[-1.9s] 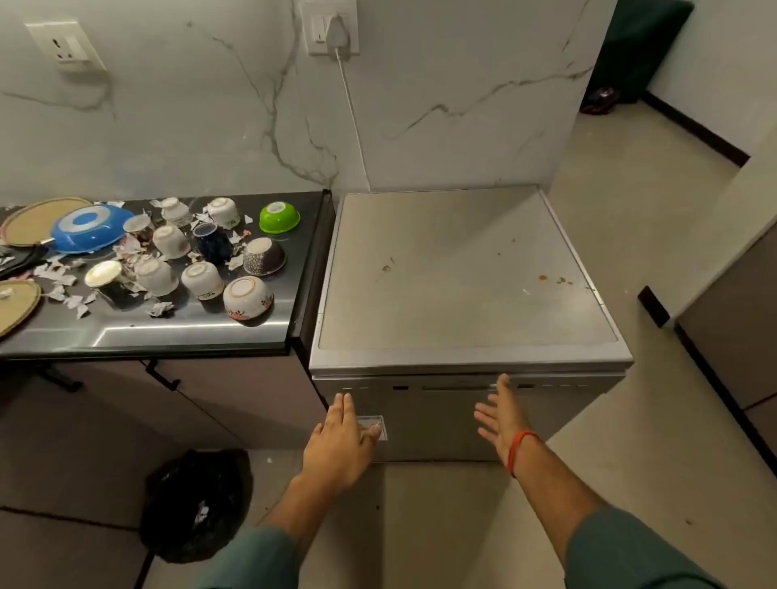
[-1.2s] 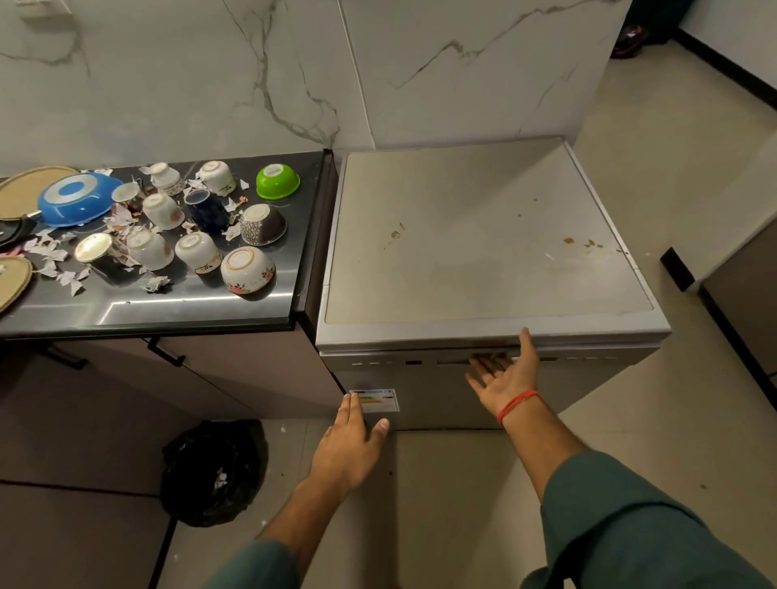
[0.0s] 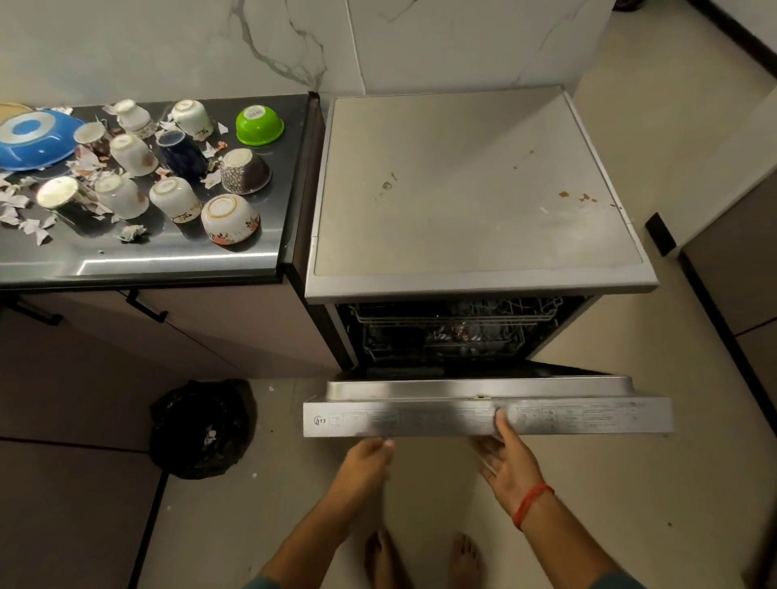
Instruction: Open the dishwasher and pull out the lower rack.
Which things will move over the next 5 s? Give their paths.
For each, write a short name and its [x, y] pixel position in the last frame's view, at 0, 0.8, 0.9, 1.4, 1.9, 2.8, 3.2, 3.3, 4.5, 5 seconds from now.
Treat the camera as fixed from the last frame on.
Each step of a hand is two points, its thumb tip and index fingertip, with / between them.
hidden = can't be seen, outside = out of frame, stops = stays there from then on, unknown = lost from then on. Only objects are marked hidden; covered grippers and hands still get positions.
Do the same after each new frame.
stainless steel dishwasher door: [476, 389] [475, 400] [474, 406] [472, 435] [467, 454] [458, 468] [457, 479] [454, 480] [445, 462] [448, 470]
left hand: [390, 441]/[393, 443] [369, 457]/[362, 405] [371, 469]/[363, 415] [380, 536]/[364, 473] outside/[357, 530] outside outside outside outside [398, 567]/[394, 545]
right hand: [491, 413]/[478, 422] [529, 464]/[542, 406] [528, 475]/[541, 417] [528, 540]/[542, 482] outside/[533, 523] outside/[509, 587] outside/[499, 585] outside/[502, 583] outside [449, 582]/[453, 545]

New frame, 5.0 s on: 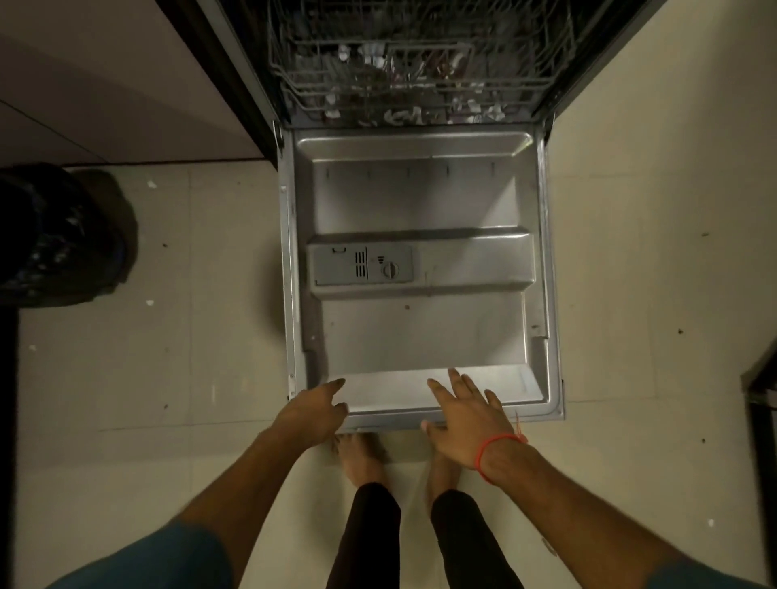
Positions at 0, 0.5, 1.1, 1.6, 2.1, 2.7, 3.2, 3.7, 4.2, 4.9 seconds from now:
lower wire dishwasher rack: [419, 67] [419, 67] [419, 67] [419, 67] [419, 67] [419, 51] [422, 71] [427, 152] [430, 248] [434, 246]
left hand: [346, 401]/[341, 375] [327, 357]/[327, 317] [258, 167]/[276, 107] [337, 150]/[345, 91] [355, 120]/[342, 54] [353, 133]/[344, 74] [352, 187]/[346, 139] [366, 307]/[357, 269] [367, 425]/[359, 393] [365, 389]/[360, 370]
right hand: [423, 417]/[430, 371] [464, 349]/[470, 306] [540, 154]/[524, 107] [522, 151]/[505, 99] [483, 123]/[489, 52] [475, 130]/[486, 70] [477, 184]/[488, 143] [483, 293]/[491, 269] [497, 429]/[504, 399] [472, 391]/[468, 355]

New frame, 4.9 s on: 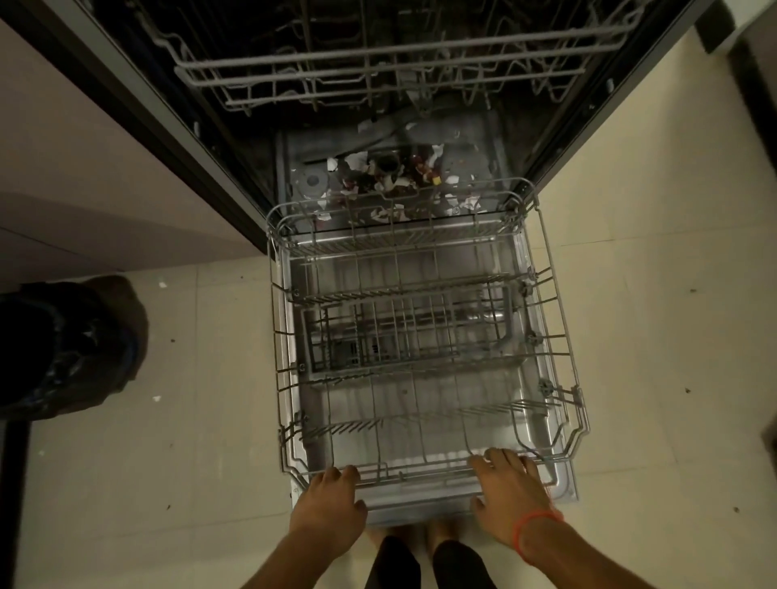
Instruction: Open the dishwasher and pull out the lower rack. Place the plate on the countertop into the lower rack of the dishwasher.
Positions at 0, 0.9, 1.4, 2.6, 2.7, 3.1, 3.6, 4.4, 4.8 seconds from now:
lower wire dishwasher rack: [422, 338] [408, 329] stops
left hand: [363, 496]/[358, 471] [331, 550]/[307, 491] outside unknown
right hand: [471, 492]/[465, 450] [460, 521]/[481, 463] outside/[636, 502] unknown

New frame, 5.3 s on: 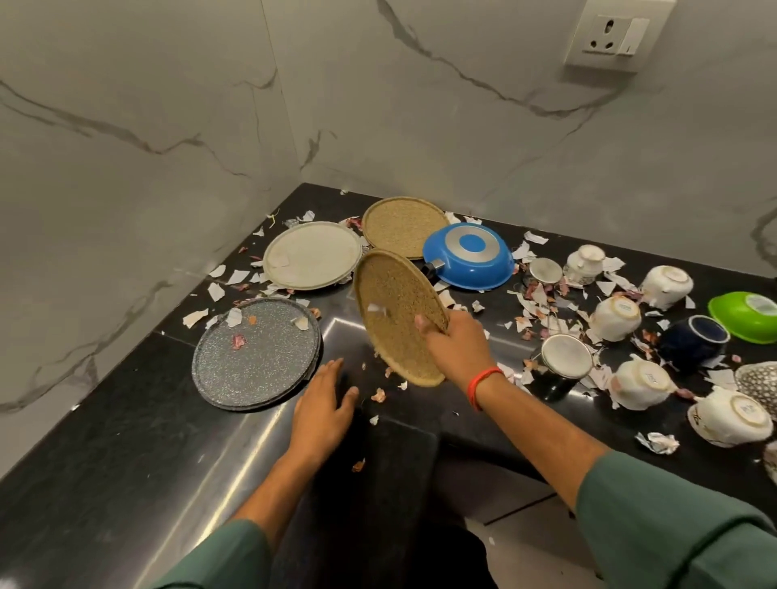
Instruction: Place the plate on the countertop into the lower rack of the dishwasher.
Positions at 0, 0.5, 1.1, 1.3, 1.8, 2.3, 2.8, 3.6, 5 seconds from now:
tan speckled plate: [401, 317] [427, 312] [465, 371] [503, 391] outside outside outside outside outside
left hand: [355, 389]/[340, 358] [355, 382]/[337, 350] [403, 364]/[409, 359] [439, 375]/[444, 371] outside/[720, 504] outside outside outside outside
right hand: [418, 313]/[414, 326] [445, 316]/[438, 328] [530, 373]/[522, 362] [583, 411]/[571, 400] outside outside outside outside outside

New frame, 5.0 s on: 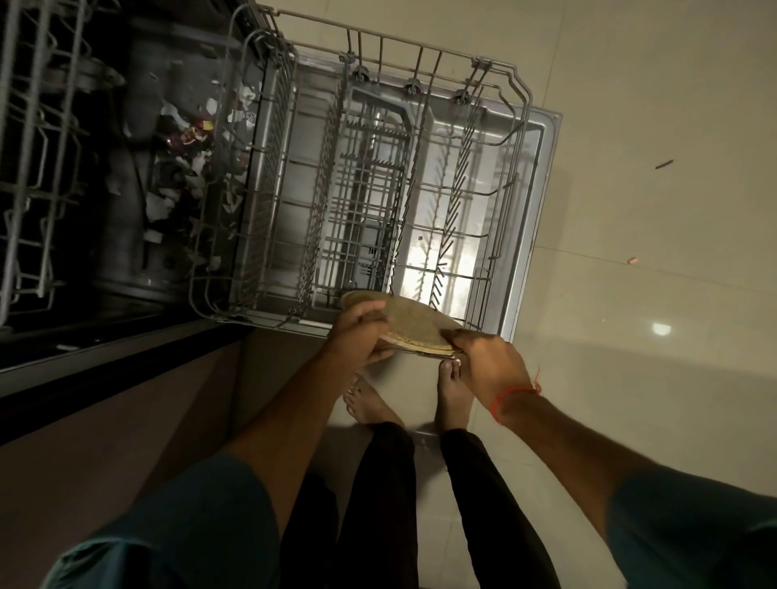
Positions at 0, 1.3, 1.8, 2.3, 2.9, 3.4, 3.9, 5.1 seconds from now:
tan speckled plate: [407, 323] [406, 333] [404, 319] [396, 314] [408, 318] [406, 329] [405, 332] [397, 346]
left hand: [393, 323]/[389, 305] [370, 344]/[376, 328] [372, 325]/[377, 309] [363, 322]/[368, 306] [387, 334]/[384, 314] [385, 361]/[353, 311] [378, 358]/[345, 319] [360, 413]/[310, 371]
right hand: [466, 359]/[441, 323] [462, 367]/[453, 328] [450, 350]/[449, 315] [444, 342]/[440, 308] [464, 346]/[457, 322] [463, 366]/[461, 331] [446, 390]/[453, 338] [417, 411]/[442, 346]

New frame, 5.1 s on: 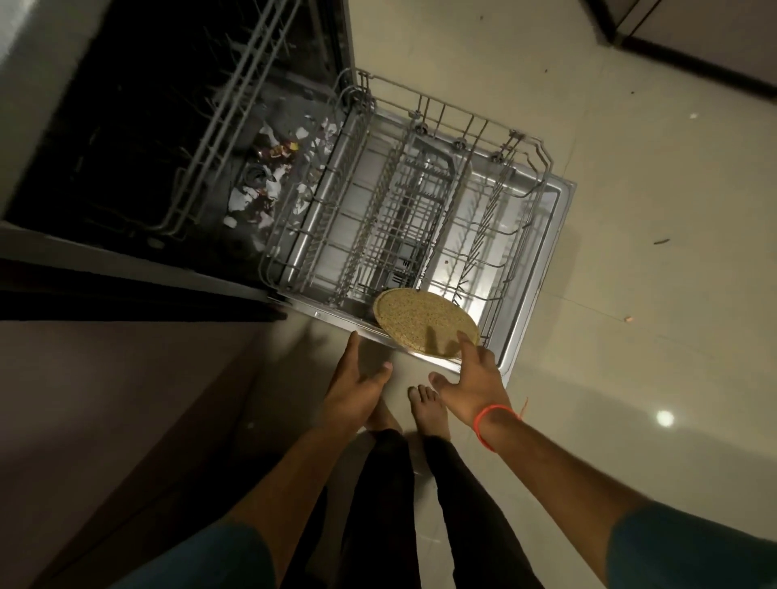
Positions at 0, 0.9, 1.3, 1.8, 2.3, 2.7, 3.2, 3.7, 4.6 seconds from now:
right hand: [433, 374]/[460, 329] outside unknown

